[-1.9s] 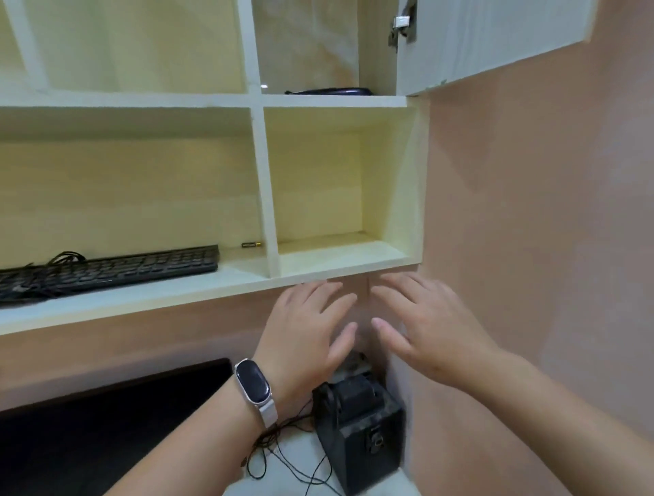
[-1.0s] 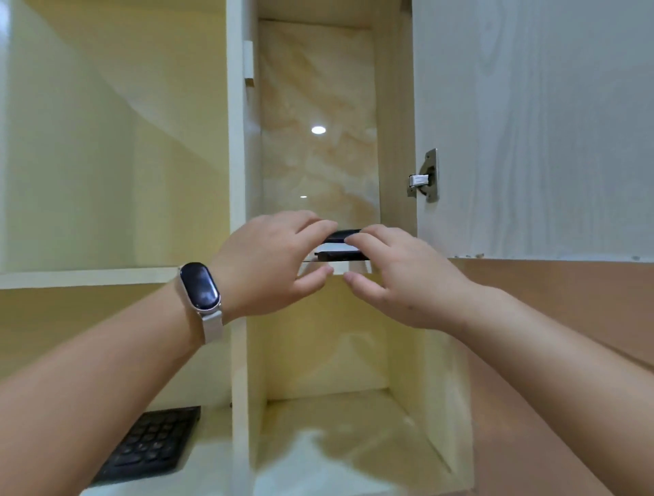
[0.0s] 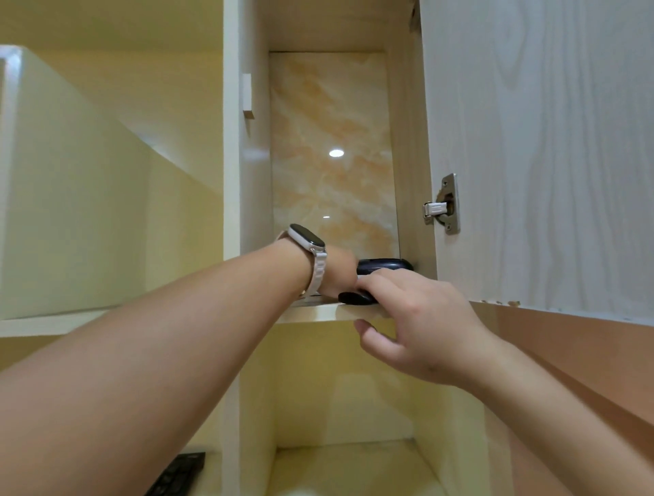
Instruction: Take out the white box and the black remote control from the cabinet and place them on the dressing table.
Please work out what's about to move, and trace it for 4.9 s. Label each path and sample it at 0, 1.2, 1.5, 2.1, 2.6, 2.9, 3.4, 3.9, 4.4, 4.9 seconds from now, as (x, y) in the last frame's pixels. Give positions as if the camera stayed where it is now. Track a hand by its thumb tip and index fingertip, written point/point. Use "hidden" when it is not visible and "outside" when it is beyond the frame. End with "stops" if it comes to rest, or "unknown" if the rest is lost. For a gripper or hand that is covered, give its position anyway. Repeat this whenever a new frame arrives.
white box: hidden (354, 298) (353, 283) (303, 275) (266, 344) (263, 465) outside hidden hidden hidden
slim black remote with colored buttons: (358, 297) (444, 314) (490, 344) (528, 424) outside outside outside hidden hidden hidden
black remote with red power button: (378, 266) (375, 276) (383, 260) (334, 279) (290, 295) (263, 306) (263, 306) hidden hidden hidden
left hand: (353, 284)/(338, 287) (364, 304)/(318, 297) (362, 291)/(361, 282) (312, 239)/(300, 245) (265, 312)/(260, 316) (259, 434)/(261, 424) outside unknown
right hand: (360, 323)/(356, 294) (434, 314)/(426, 293) (472, 332)/(468, 319) (503, 421)/(488, 401) (449, 484)/(448, 485) outside outside unknown

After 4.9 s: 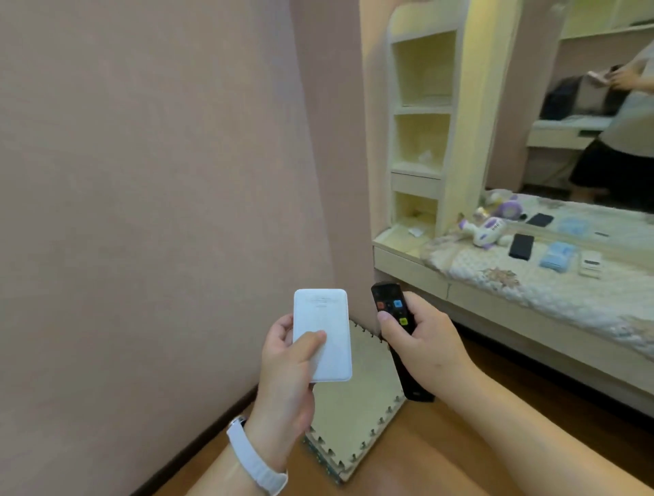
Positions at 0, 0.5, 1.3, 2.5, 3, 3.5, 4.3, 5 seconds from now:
white box: (322, 334) (437, 278) (545, 259) (643, 253) (641, 270) (633, 275) stops
slim black remote with colored buttons: (403, 341) (508, 298) (625, 280) outside outside outside outside outside
left hand: (322, 336)/(309, 313) (435, 273)/(427, 257) (546, 250)/(540, 238) (651, 244)/(639, 236) (642, 259)/(635, 254) (635, 268)/(631, 261) (648, 242)/(632, 240) (555, 245)/(536, 241)
right hand: (380, 314)/(388, 327) (491, 269)/(491, 276) (621, 253)/(620, 259) outside outside outside outside (582, 234)/(565, 230)

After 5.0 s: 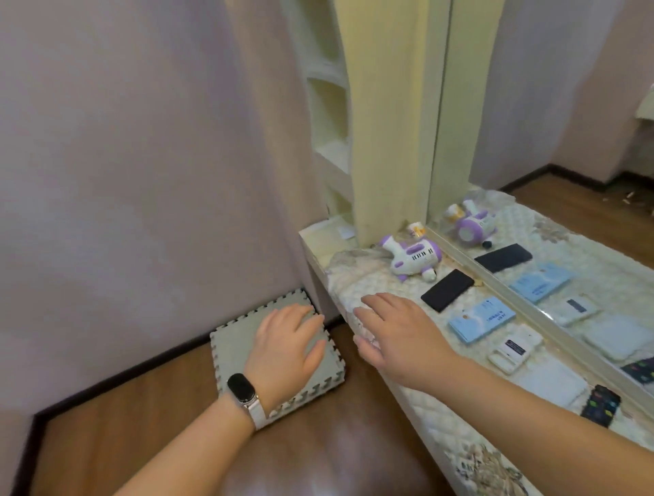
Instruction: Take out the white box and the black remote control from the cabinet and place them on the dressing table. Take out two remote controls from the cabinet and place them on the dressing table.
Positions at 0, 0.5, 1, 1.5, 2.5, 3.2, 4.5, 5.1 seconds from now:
left hand: (320, 341)/(318, 322) (80, 388)/(87, 363) outside outside outside outside unknown
right hand: (360, 339)/(364, 320) (104, 370)/(121, 341) outside outside outside outside unknown

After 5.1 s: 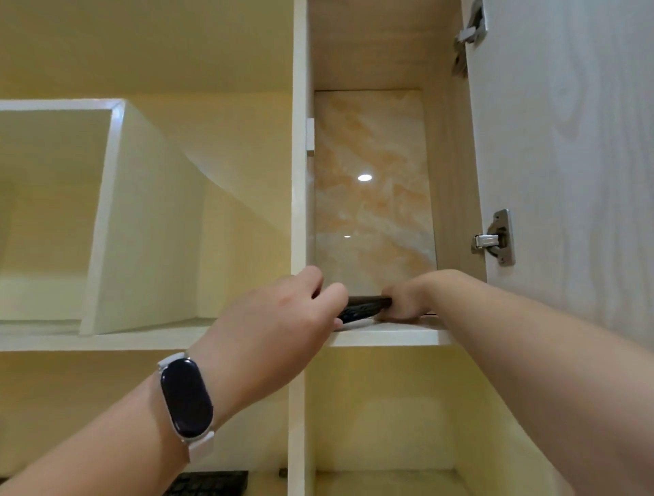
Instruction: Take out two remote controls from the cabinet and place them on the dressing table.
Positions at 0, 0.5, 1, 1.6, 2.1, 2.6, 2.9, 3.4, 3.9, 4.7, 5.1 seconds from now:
black remote with red power button: (356, 309) (346, 285) (335, 329) outside outside outside hidden hidden hidden hidden hidden
white and orange remote: (360, 322) (363, 314) (398, 267) outside outside hidden hidden hidden hidden hidden hidden
left hand: (329, 317)/(318, 312) (316, 325)/(313, 308) (319, 369)/(302, 341) outside outside outside unknown
right hand: (372, 319)/(390, 321) (360, 316)/(398, 323) (395, 296)/(427, 270) outside outside unknown

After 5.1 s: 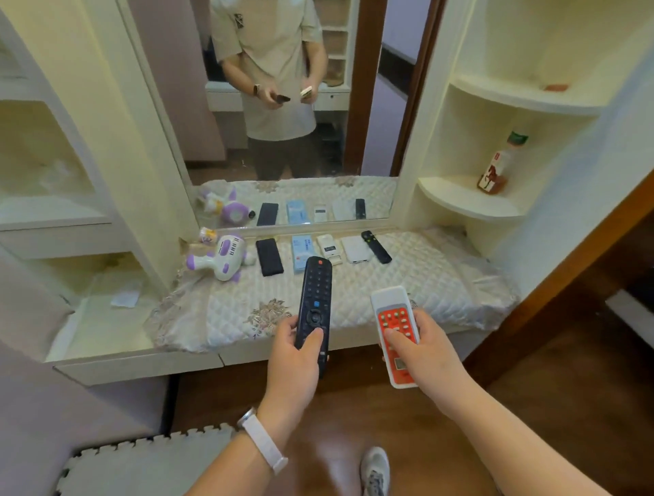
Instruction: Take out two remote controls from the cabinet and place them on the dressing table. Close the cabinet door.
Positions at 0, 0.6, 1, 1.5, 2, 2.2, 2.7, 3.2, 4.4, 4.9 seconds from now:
black remote with red power button: (315, 314) (339, 270) (333, 274) (332, 282) (332, 280) (331, 282) (332, 286) (332, 286) hidden hidden
white and orange remote: (399, 336) (385, 281) (371, 285) (357, 295) (355, 296) (356, 296) (348, 290) (348, 290) hidden hidden
left hand: (316, 325)/(312, 315) (343, 276)/(337, 275) (335, 279)/(331, 279) (332, 290)/(329, 289) (335, 290)/(331, 291) (335, 291)/(328, 296) (350, 295)/(334, 295) (345, 368)/(321, 372) unknown
right hand: (386, 329)/(388, 326) (384, 270)/(386, 269) (369, 271)/(373, 272) (350, 281)/(353, 279) (347, 280)/(355, 282) (351, 280)/(360, 282) (358, 282)/(352, 280) (351, 342)/(334, 337) unknown

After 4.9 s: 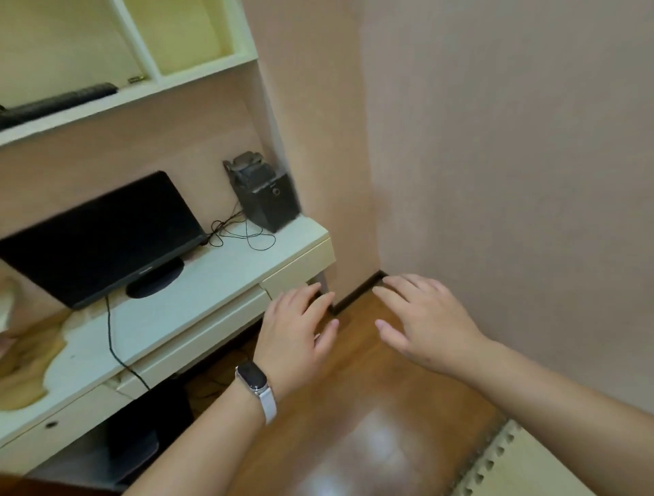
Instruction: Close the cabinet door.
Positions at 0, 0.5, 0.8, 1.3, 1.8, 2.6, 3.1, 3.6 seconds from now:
left hand: (332, 322)/(328, 297) (283, 230)/(279, 215) (247, 183)/(246, 170) (206, 99)/(204, 87) (194, 8)/outside outside outside outside
right hand: (380, 323)/(382, 295) (318, 225)/(320, 205) (275, 176)/(280, 161) (243, 95)/(249, 80) (236, 7)/outside outside outside outside

